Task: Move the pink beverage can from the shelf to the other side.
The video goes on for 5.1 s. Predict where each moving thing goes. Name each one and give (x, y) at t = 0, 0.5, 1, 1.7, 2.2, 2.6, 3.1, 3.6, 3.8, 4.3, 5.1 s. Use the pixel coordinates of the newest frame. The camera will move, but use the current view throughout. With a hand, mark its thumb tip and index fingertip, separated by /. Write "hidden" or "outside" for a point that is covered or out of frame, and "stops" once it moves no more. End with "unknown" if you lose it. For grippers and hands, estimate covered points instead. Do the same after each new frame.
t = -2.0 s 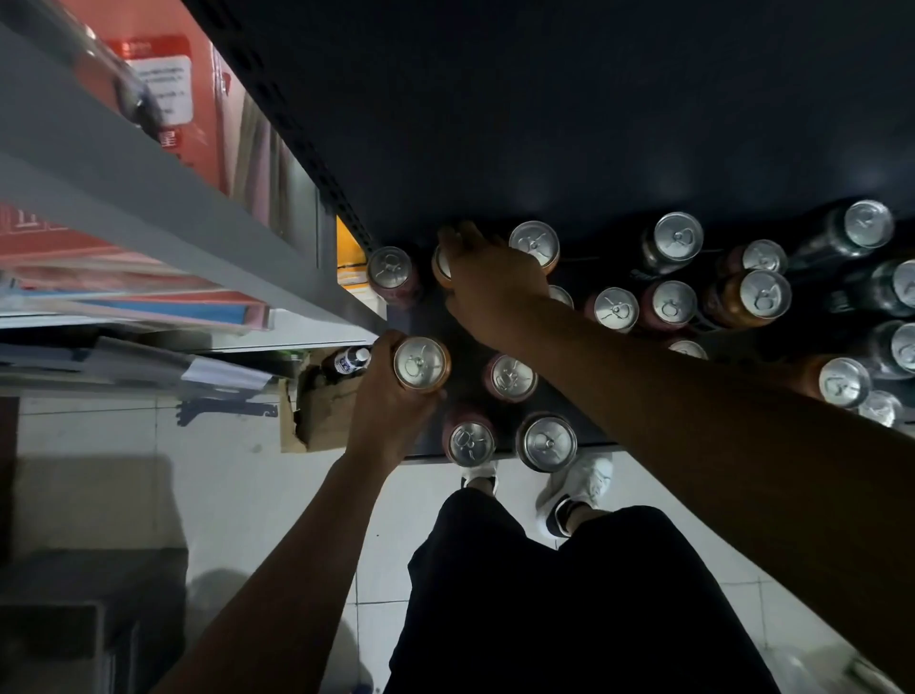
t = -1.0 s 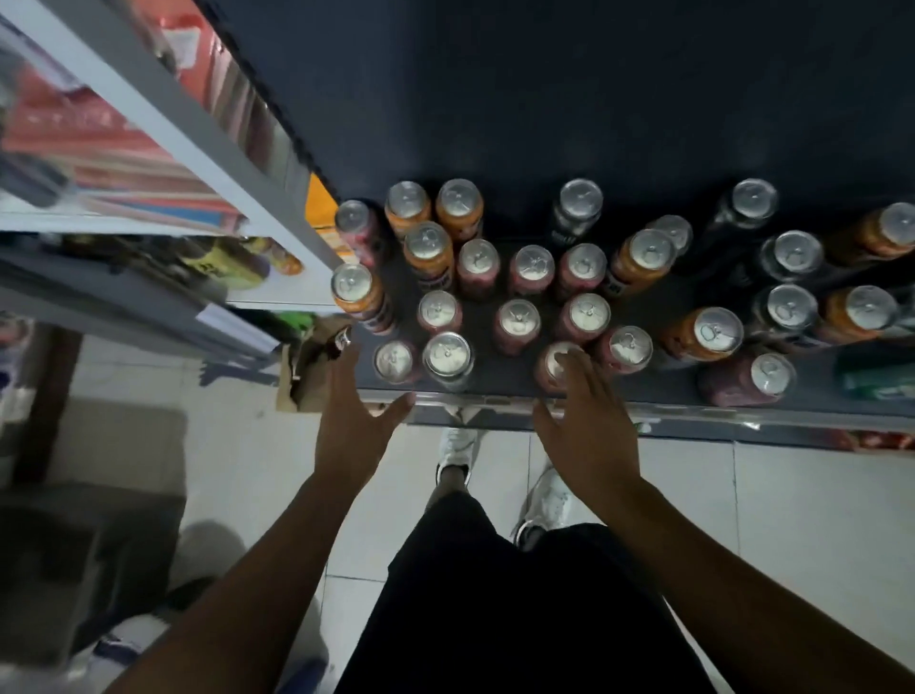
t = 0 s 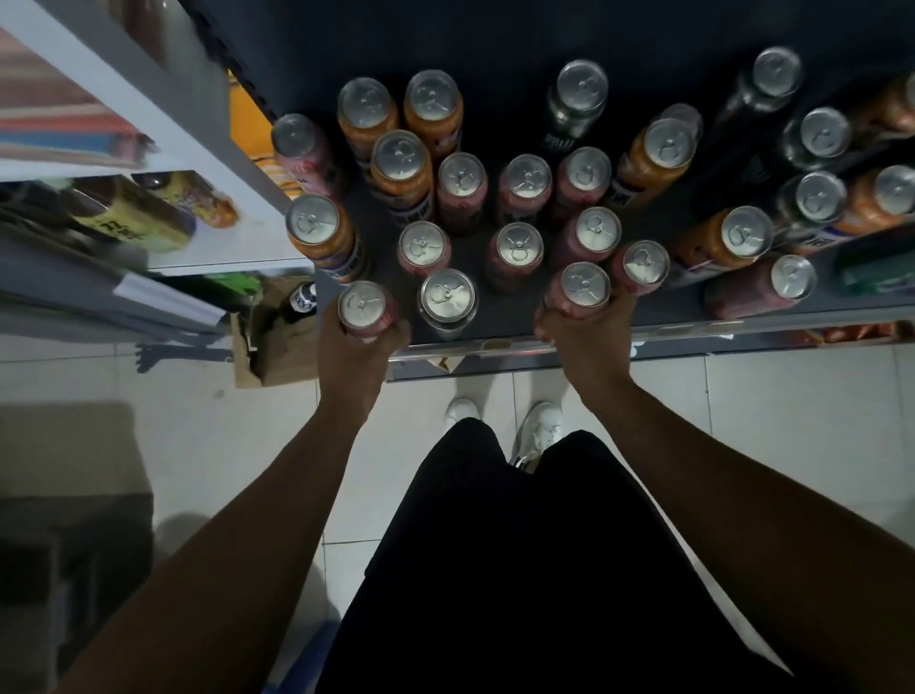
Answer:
pink soda can: (367, 312) (374, 378) (577, 335) outside outside outside outside outside outside outside outside
pink soda can: (576, 295) (622, 312) (815, 361) outside outside outside outside outside outside outside outside
left hand: (412, 331)/(374, 303) (380, 328)/(393, 329) (609, 261)/(618, 266) outside outside outside outside outside outside outside outside
right hand: (532, 317)/(589, 287) (602, 292)/(613, 274) (818, 322)/(813, 297) outside outside outside outside outside outside outside outside

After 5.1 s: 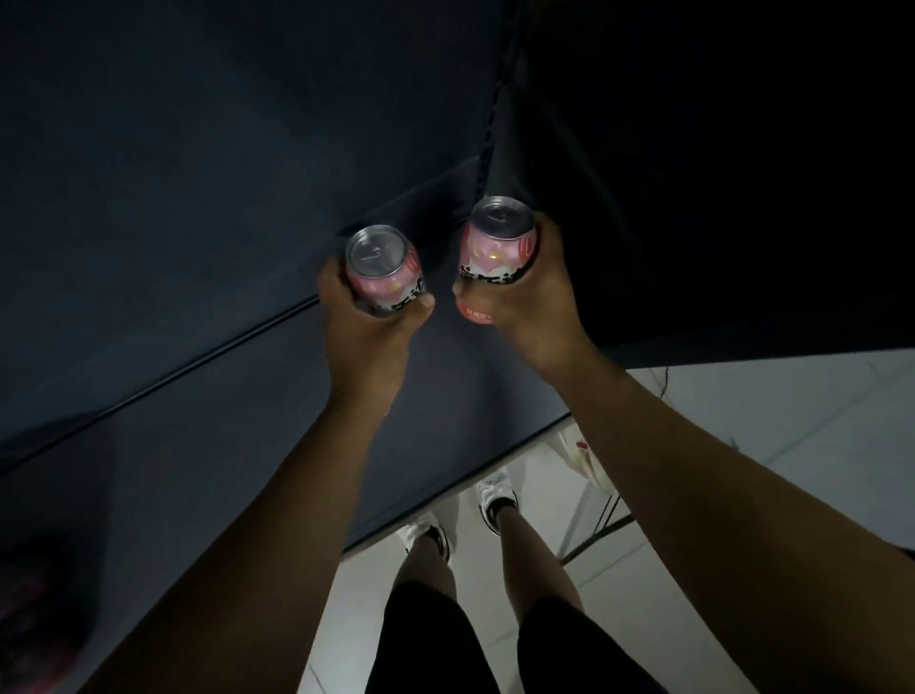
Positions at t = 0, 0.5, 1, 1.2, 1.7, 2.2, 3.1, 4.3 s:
pink soda can: (385, 269) (409, 245) (404, 252) stops
pink soda can: (496, 255) (468, 213) stops
left hand: (426, 302)/(366, 262) (446, 272)/(386, 235) (431, 302)/(366, 258) (406, 341)/(340, 294) (275, 539)/(180, 489) outside outside outside
right hand: (461, 292)/(504, 231) (434, 263)/(469, 201) (472, 292)/(501, 213) (459, 325)/(481, 239) (359, 468)/(335, 351) outside outside outside

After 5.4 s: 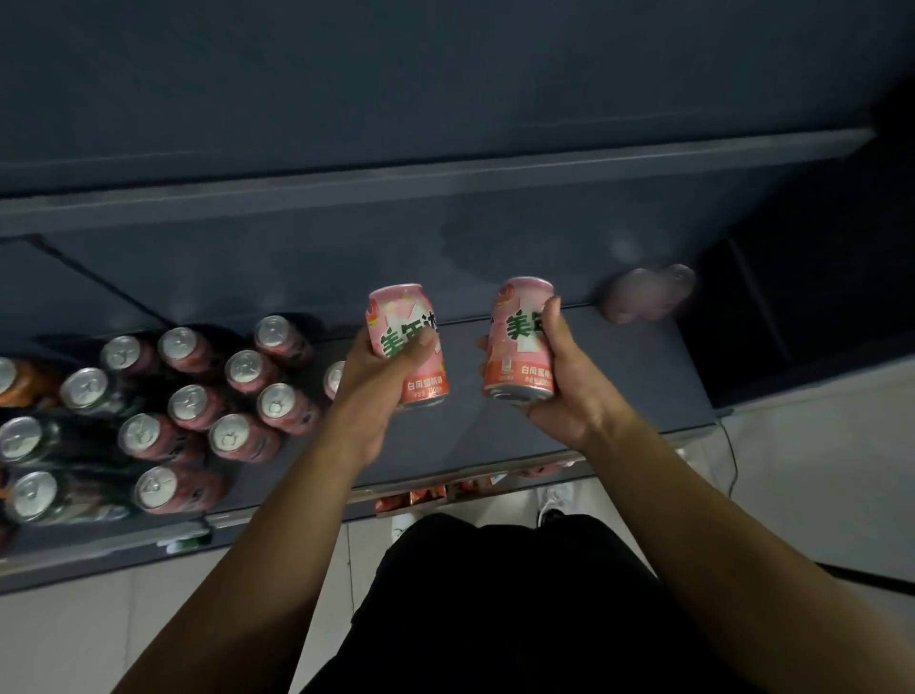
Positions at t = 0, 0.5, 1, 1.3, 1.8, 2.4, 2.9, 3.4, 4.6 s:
pink soda can: (407, 345) (600, 306) (633, 325) (630, 333) (627, 330) (637, 332) stops
pink soda can: (520, 341) (696, 300) (713, 320) (694, 333) (681, 318) stops
left hand: (434, 336)/(419, 323) (643, 312)/(617, 279) (674, 341)/(632, 304) (672, 346)/(634, 313) (663, 347)/(629, 313) (674, 350)/(638, 309) (607, 349)/(580, 317) (447, 396)/(408, 363) (264, 456)/(206, 441)
right hand: (544, 296)/(485, 328) (699, 278)/(679, 274) (701, 330)/(716, 304) (680, 342)/(702, 321) (668, 331)/(687, 313) (687, 330)/(702, 301) (648, 332)/(655, 294) (498, 349)/(495, 303) (338, 410)/(361, 359)

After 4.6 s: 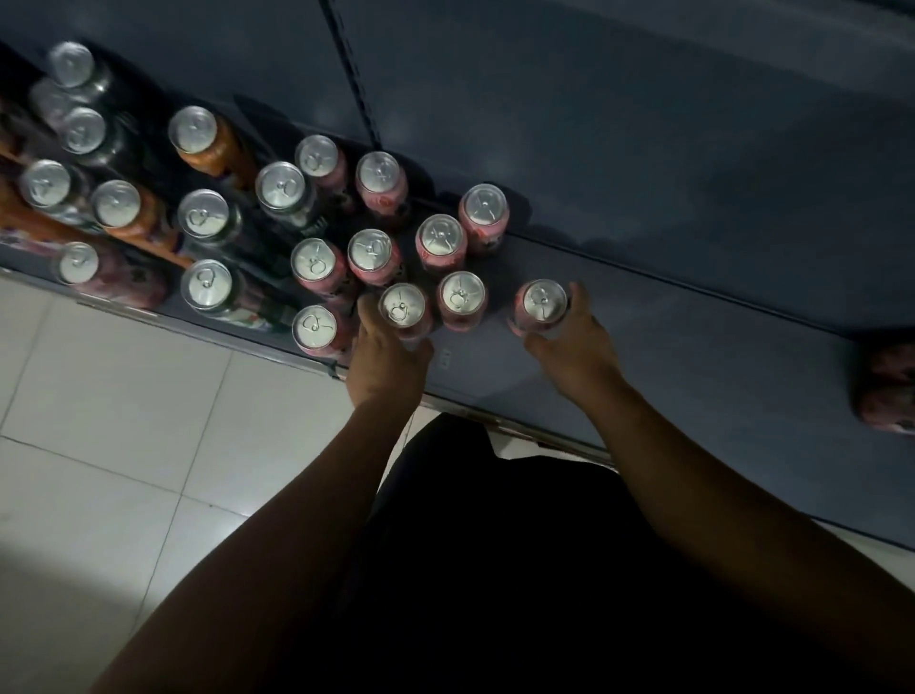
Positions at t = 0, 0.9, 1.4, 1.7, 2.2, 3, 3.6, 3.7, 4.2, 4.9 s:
pink soda can: (406, 313) (390, 321) (463, 303) (578, 284) (864, 321) outside outside outside outside (913, 460)
pink soda can: (539, 308) (547, 314) (623, 269) (713, 269) outside outside outside outside outside outside
left hand: (427, 345)/(376, 300) (425, 337)/(391, 307) (455, 257)/(476, 260) (609, 225)/(615, 239) outside/(873, 305) outside outside outside outside outside
right hand: (526, 335)/(570, 285) (531, 307)/(542, 298) (636, 239)/(604, 253) (746, 241)/(714, 249) outside outside outside outside outside outside

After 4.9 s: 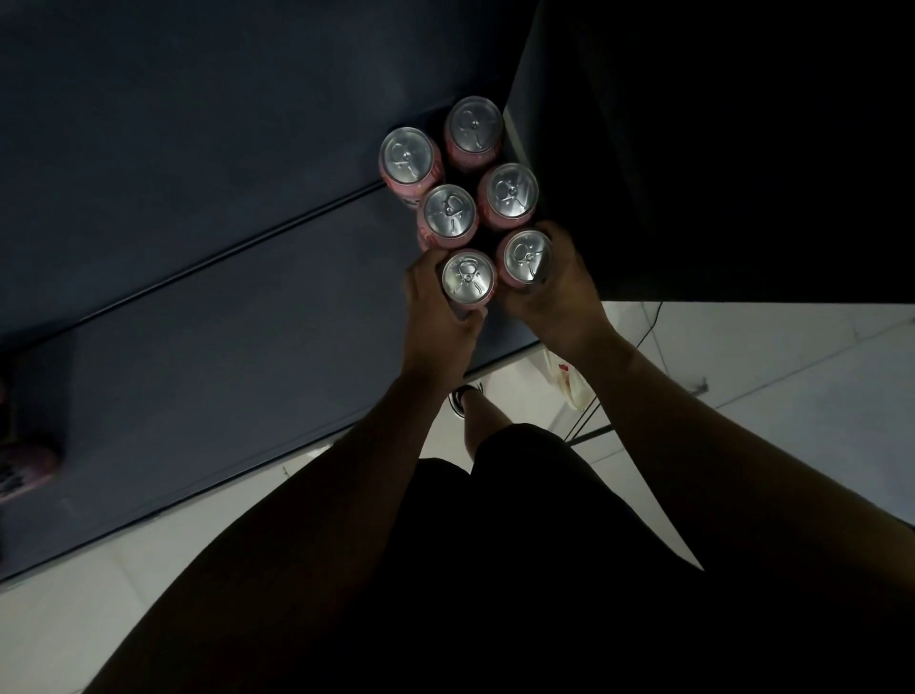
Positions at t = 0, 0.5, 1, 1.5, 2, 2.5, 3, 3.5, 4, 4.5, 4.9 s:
pink soda can: (29, 471) (29, 471) (29, 471) (29, 471) (29, 471) (29, 471) (29, 471) (8, 461) outside outside outside
left hand: (484, 315)/(451, 256) (440, 313)/(398, 263) (150, 438)/(93, 382) outside outside outside outside outside outside outside outside
right hand: (483, 297)/(526, 231) (489, 292)/(518, 213) (251, 373)/(266, 278) outside outside outside outside outside outside outside outside

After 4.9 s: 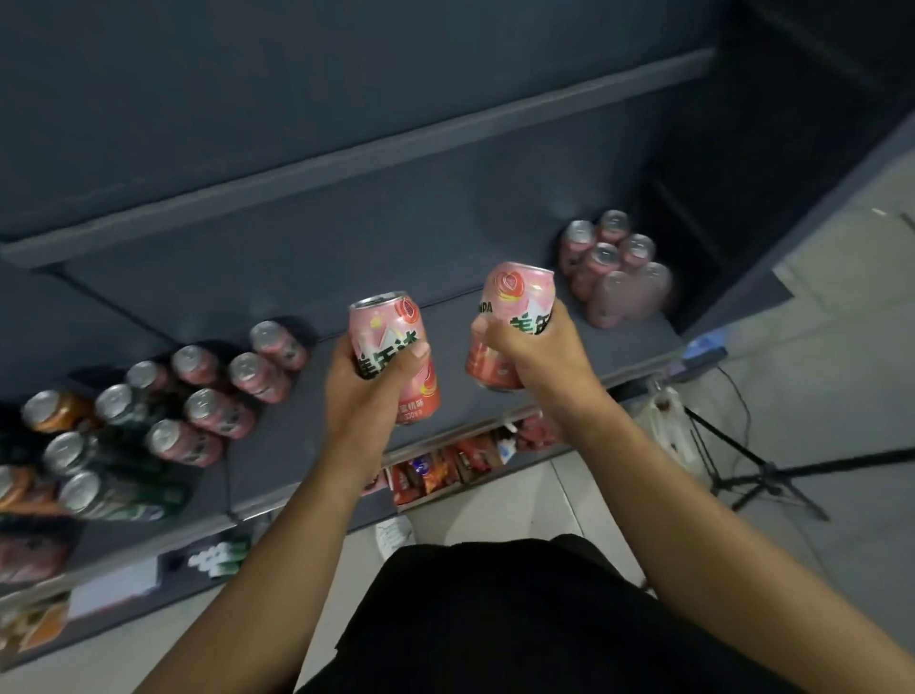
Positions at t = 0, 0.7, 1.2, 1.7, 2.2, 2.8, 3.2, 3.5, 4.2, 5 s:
pink soda can: (393, 356) (605, 271) (616, 269) (620, 305) (619, 329) (626, 322) (621, 328) (621, 328) (621, 328) hidden
pink soda can: (510, 325) (715, 280) (705, 268) (685, 293) (667, 314) (661, 314) (649, 326) (649, 326) (649, 326) hidden
left hand: (425, 347)/(398, 326) (649, 270)/(609, 253) (655, 264)/(609, 254) (650, 319)/(615, 292) (647, 339)/(609, 318) (656, 331)/(613, 307) (590, 289)/(562, 291) (505, 298)/(485, 299) (137, 690)/(124, 656) (63, 515)/(51, 505)
right hand: (474, 324)/(491, 325) (693, 254)/(723, 248) (686, 253)/(716, 233) (669, 296)/(693, 275) (654, 317)/(677, 293) (656, 310)/(664, 287) (661, 250)/(657, 242) (606, 223)/(590, 224) (303, 451)/(294, 434) (193, 362)/(190, 360)

